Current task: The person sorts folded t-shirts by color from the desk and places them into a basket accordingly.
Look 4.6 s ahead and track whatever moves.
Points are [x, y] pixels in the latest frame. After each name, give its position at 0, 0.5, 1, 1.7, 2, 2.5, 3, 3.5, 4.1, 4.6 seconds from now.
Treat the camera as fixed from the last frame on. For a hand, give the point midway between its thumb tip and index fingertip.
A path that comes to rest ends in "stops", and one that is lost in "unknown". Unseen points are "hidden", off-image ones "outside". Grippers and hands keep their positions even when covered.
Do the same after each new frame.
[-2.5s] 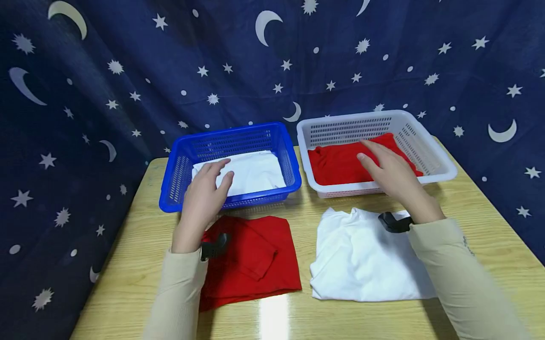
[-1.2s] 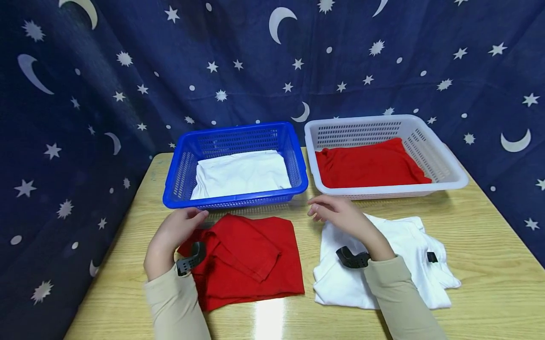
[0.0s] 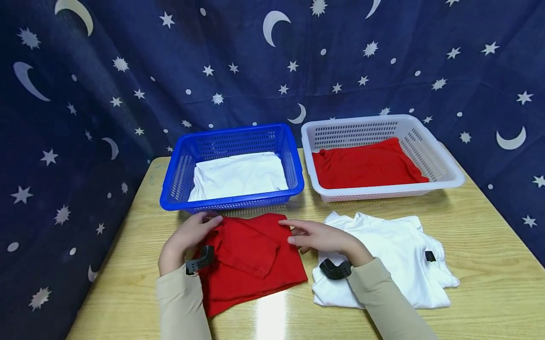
folded red t-shirt: [252, 260] [261, 261] [276, 263] [306, 236] [315, 212] [326, 185] [331, 170] [351, 157] [360, 157] [369, 159]
left hand: [220, 218] [244, 224] [264, 224] [273, 199] [271, 174] [280, 163] [280, 150] [308, 145] [332, 155] [343, 163]
right hand: [285, 233] [279, 240] [292, 237] [338, 203] [354, 183] [375, 165] [380, 156] [400, 140] [397, 151] [400, 152]

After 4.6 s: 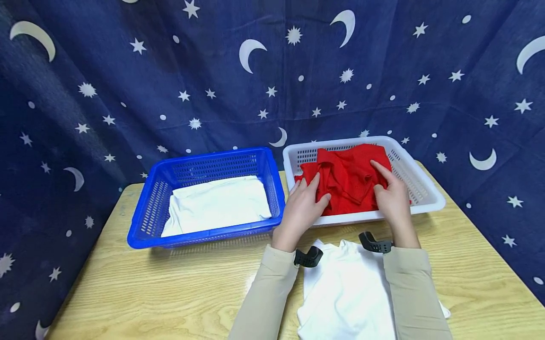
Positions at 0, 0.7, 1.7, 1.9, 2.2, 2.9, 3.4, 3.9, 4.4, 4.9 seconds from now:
folded red t-shirt: [351, 180] [348, 186] [341, 195] stops
folded white t-shirt with black tag: [366, 293] [366, 293] [366, 293] [366, 293] [366, 293] [366, 293] [348, 293] [337, 293] [323, 275] [320, 278]
left hand: [325, 185] [323, 195] [326, 231] [310, 233] [290, 252] [303, 278] [305, 275] [306, 283] [287, 250] [291, 251]
right hand: [381, 172] [378, 172] [400, 203] [406, 218] [410, 233] [406, 256] [380, 256] [366, 254] [375, 247] [349, 271]

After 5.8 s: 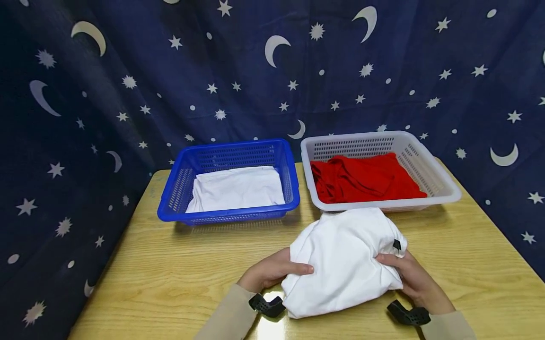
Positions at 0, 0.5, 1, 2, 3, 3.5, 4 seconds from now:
folded white t-shirt with black tag: [344, 261] [343, 251] [333, 212] [283, 172] [248, 173] [245, 179] [239, 182]
left hand: [318, 261] [315, 247] [306, 204] [245, 172] [215, 174] [211, 176] [204, 178]
right hand: [379, 248] [384, 238] [376, 202] [322, 159] [291, 160] [273, 173] [268, 180]

